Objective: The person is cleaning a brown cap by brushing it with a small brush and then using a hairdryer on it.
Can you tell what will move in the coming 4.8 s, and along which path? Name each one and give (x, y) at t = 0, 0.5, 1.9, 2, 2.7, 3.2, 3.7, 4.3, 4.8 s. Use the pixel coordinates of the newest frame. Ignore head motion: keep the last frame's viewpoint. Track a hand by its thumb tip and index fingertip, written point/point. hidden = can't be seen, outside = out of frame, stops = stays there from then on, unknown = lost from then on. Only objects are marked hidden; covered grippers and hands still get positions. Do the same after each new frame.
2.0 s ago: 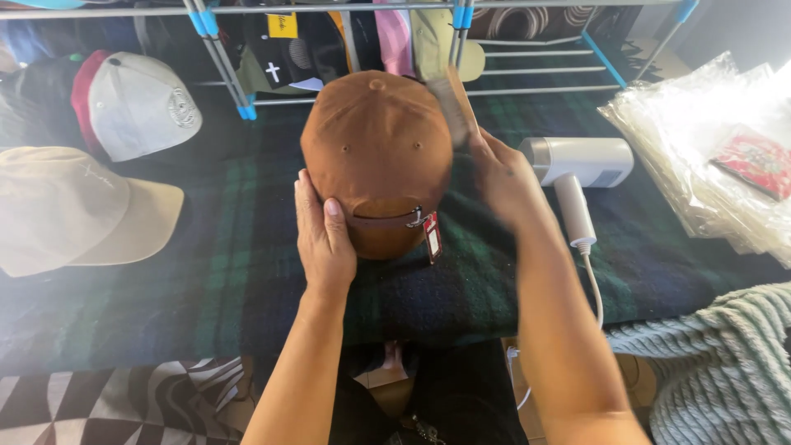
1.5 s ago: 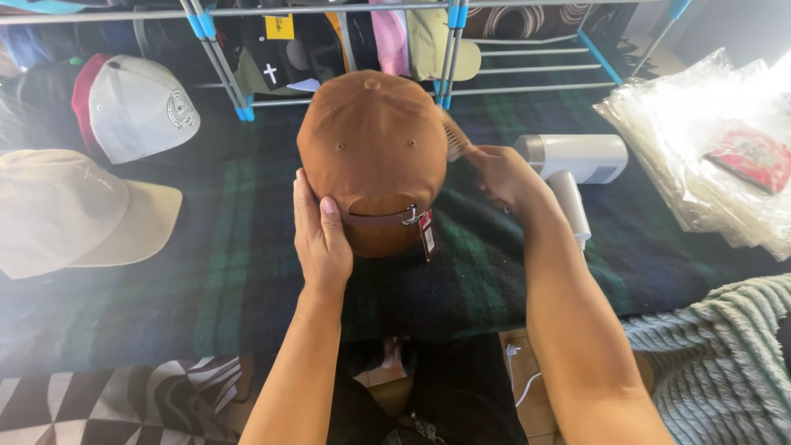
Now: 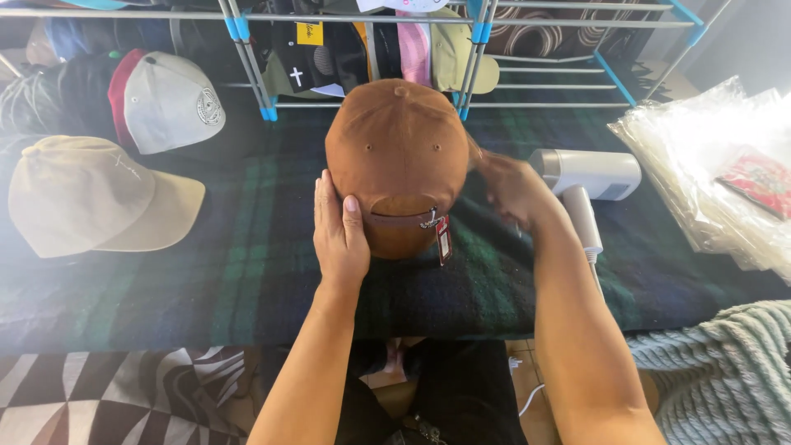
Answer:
small wooden brush: (473, 153) (488, 161) (298, 224) (263, 188) (348, 166) (325, 207) (328, 227) (305, 129) (316, 216)
left hand: (348, 201)/(325, 173) (342, 198)/(320, 172) (333, 230)/(334, 226) (294, 190)/(294, 183) (359, 162)/(320, 130) (315, 197)/(308, 188) (323, 221)/(315, 214) (317, 154)/(299, 126) (304, 193)/(310, 204)
right hand: (478, 147)/(475, 145) (494, 206)/(499, 184) (370, 281)/(350, 243) (414, 222)/(407, 216) (448, 148)/(453, 128) (452, 147)/(454, 128) (454, 148)/(456, 129) (444, 147)/(451, 127) (430, 156)/(435, 122)

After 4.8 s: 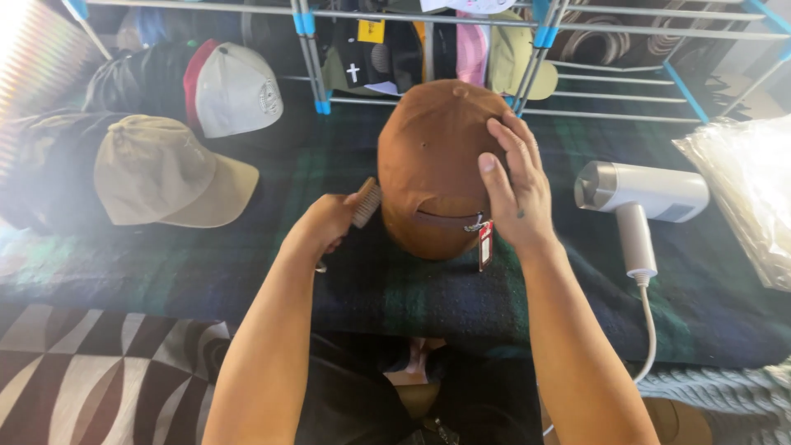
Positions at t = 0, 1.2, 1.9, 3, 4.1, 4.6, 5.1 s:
small wooden brush: (361, 208) (357, 193) (351, 130) (406, 86) (357, 170) (354, 199) (435, 165)
left hand: (353, 185)/(356, 196) (366, 202)/(348, 178) (348, 134)/(345, 119) (401, 81)/(391, 64) (370, 184)/(350, 153) (346, 180)/(343, 184) (415, 215)/(381, 184)
right hand: (484, 157)/(492, 123) (491, 175)/(510, 135) (496, 172)/(513, 134) (500, 174)/(513, 139) (500, 177)/(518, 140) (504, 176)/(519, 145) (479, 220)/(477, 188)

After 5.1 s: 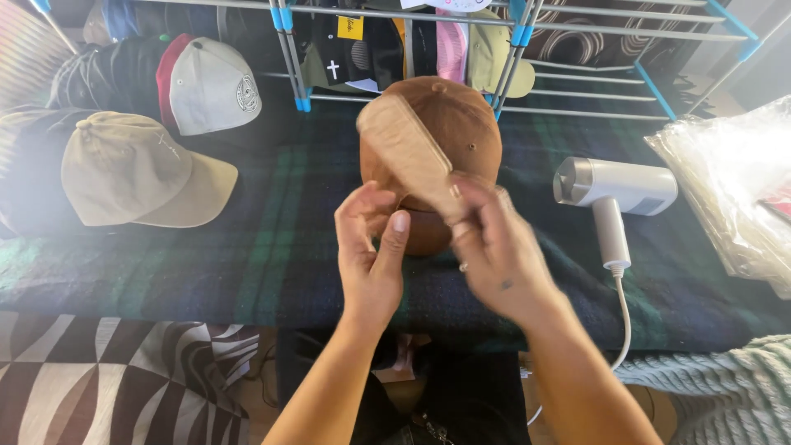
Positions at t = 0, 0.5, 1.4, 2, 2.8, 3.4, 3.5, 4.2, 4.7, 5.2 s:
small wooden brush: (418, 167) (460, 172) (436, 237) (460, 222) (516, 198) (546, 132) (491, 109) (522, 202) (535, 181) (482, 126)
left hand: (399, 216)/(364, 186) (381, 227)/(368, 193) (355, 225)/(353, 198) (366, 223)/(349, 191) (391, 226)/(372, 191) (391, 230)/(376, 195) (390, 232)/(377, 198) (389, 230)/(378, 197) (386, 230)/(379, 199) (383, 231)/(377, 201)
right hand: (462, 220)/(460, 189) (503, 202)/(497, 174) (465, 258)/(458, 231) (484, 249)/(494, 215) (527, 219)/(528, 199) (552, 174)/(554, 150) (525, 134)/(517, 112) (528, 223)/(528, 205) (529, 226)/(540, 198) (517, 157)/(514, 128)

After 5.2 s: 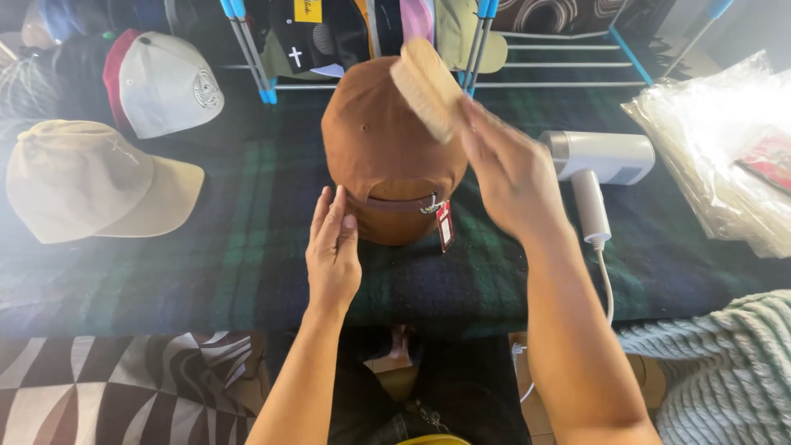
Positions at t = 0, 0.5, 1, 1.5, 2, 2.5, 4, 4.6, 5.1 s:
small wooden brush: (439, 101) (498, 107) (486, 171) (351, 232) (378, 193) (379, 83) (363, 188) (305, 115) (370, 159)
left hand: (351, 220)/(342, 189) (352, 219)/(344, 189) (361, 225)/(346, 193) (363, 228)/(343, 191) (329, 255)/(333, 231) (365, 106)/(352, 77) (361, 226)/(329, 194) (288, 120)/(294, 131) (382, 203)/(349, 170)
right hand: (478, 132)/(473, 102) (507, 148)/(506, 127) (491, 204)/(496, 169) (403, 241)/(377, 210) (422, 232)/(419, 196) (466, 172)/(462, 155) (464, 153)/(465, 133) (479, 150)/(474, 140) (407, 215)/(415, 153)

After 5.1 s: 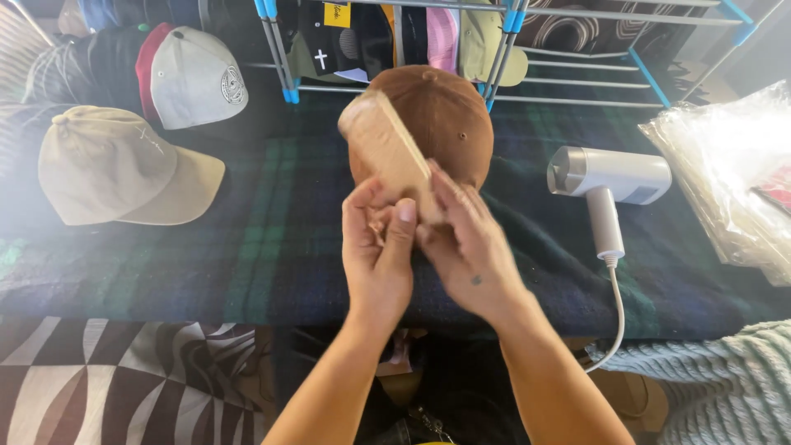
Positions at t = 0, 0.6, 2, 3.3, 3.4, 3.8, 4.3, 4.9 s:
small wooden brush: (398, 163) (510, 101) (458, 55) (511, 192) (482, 202) (403, 229) (431, 238) (435, 228)
left hand: (408, 207)/(377, 172) (387, 201)/(359, 166) (387, 210)/(361, 175) (386, 210)/(362, 178) (386, 209)/(362, 178) (364, 209)/(361, 177) stops
right hand: (431, 220)/(443, 160) (527, 127)/(517, 116) (492, 67)/(477, 52) (507, 224)/(526, 199) (481, 238)/(505, 205) (433, 258)/(421, 246) (469, 256)/(459, 244) (472, 249)/(469, 227)

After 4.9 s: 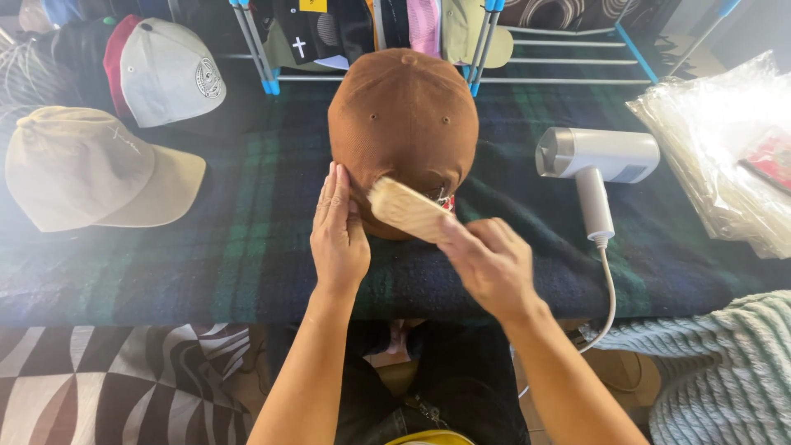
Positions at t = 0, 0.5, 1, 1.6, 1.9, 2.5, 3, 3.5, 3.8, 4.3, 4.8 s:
small wooden brush: (420, 216) (488, 160) (487, 152) (466, 136) (480, 134) (543, 103) (442, 95) (325, 172) (321, 194) (395, 85) (307, 171)
left hand: (349, 201)/(343, 168) (350, 201)/(342, 168) (348, 203)/(342, 169) (348, 203)/(342, 169) (347, 204)/(342, 168) (350, 210)/(340, 178) (431, 142)/(405, 80) (344, 205)/(311, 177) (331, 210)/(305, 191) (363, 115)/(359, 76) (298, 174)/(298, 171)
right hand: (459, 236)/(455, 213) (482, 203)/(492, 173) (507, 147)/(513, 113) (489, 181)/(498, 144) (497, 121)/(484, 112) (521, 175)/(544, 148) (469, 208)/(474, 182) (485, 181)/(482, 171) (486, 184)/(482, 176) (473, 188)/(469, 181) (474, 188)/(472, 183)

